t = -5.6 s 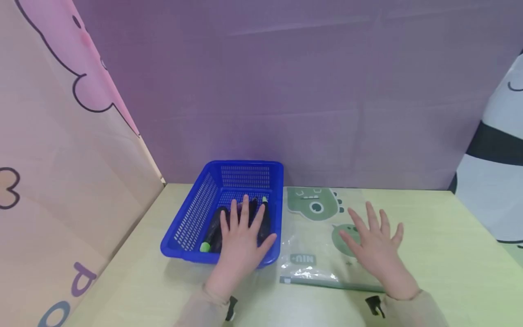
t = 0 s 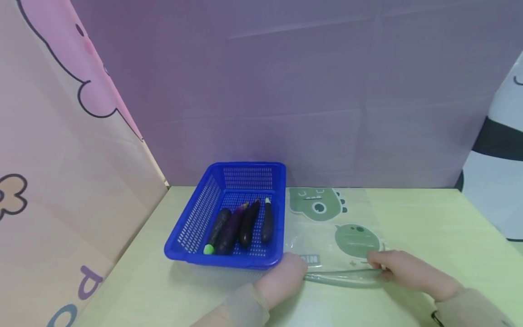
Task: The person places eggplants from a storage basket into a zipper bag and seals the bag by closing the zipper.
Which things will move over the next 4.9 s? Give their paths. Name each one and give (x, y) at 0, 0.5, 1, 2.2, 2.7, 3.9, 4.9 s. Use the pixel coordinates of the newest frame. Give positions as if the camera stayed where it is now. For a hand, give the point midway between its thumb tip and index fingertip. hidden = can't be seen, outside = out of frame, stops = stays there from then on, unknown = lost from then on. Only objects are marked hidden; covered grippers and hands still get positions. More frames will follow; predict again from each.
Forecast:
right hand: (381, 271) (383, 279) stops

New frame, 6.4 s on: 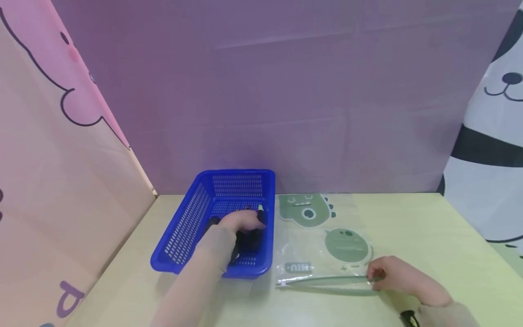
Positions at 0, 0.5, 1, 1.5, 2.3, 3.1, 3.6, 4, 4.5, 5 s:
dark eggplant with pale green stem: (257, 230) (258, 229) (258, 226) (258, 223) (251, 211) (253, 207) (245, 195) (247, 191) (259, 189) (274, 192)
left hand: (263, 223) (264, 226) (263, 228) (264, 224) (258, 210) (258, 210) (251, 199) (254, 194) (266, 195) (281, 198)

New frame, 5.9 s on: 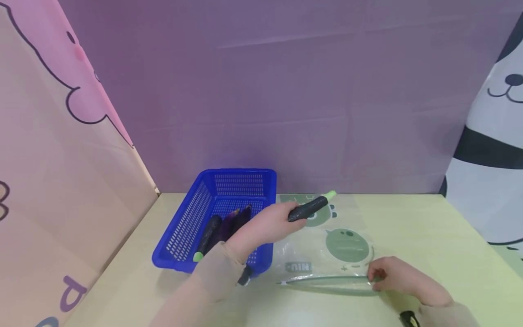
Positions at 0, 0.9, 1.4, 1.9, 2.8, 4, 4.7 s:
dark eggplant with pale green stem: (300, 213) (323, 248) (318, 262) (318, 270) (318, 276) (321, 281) (326, 285)
left hand: (304, 221) (323, 257) (320, 270) (322, 278) (320, 286) (326, 283) (320, 289)

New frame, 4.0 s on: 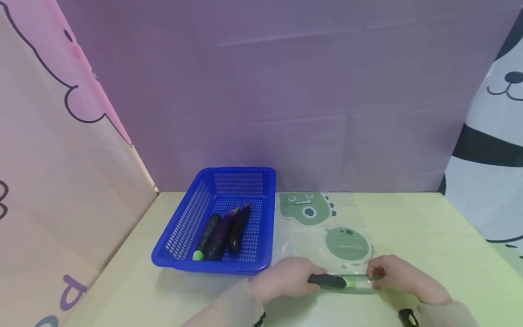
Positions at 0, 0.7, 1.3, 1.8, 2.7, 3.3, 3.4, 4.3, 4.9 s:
dark eggplant with pale green stem: (320, 280) (326, 283) (330, 283) (338, 283) (339, 288) (345, 293) (345, 293) (344, 287) (350, 284)
left hand: (326, 281) (320, 288) (322, 285) (331, 287) (327, 301) (335, 313) (335, 312) (335, 310) (343, 304)
right hand: (374, 283) (372, 280) (371, 276) stops

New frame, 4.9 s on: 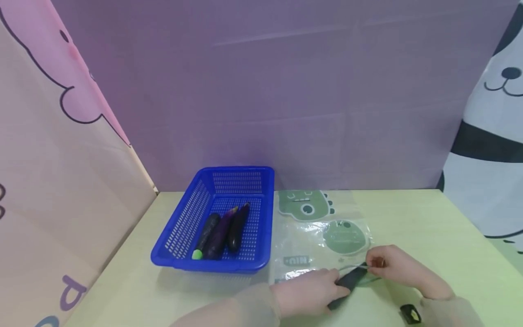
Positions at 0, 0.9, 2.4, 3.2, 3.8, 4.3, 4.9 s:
dark eggplant with pale green stem: (349, 282) (352, 271) (353, 259) (354, 256) stops
left hand: (342, 301) (348, 295) (355, 275) (357, 272) (359, 271) (360, 273) (358, 276)

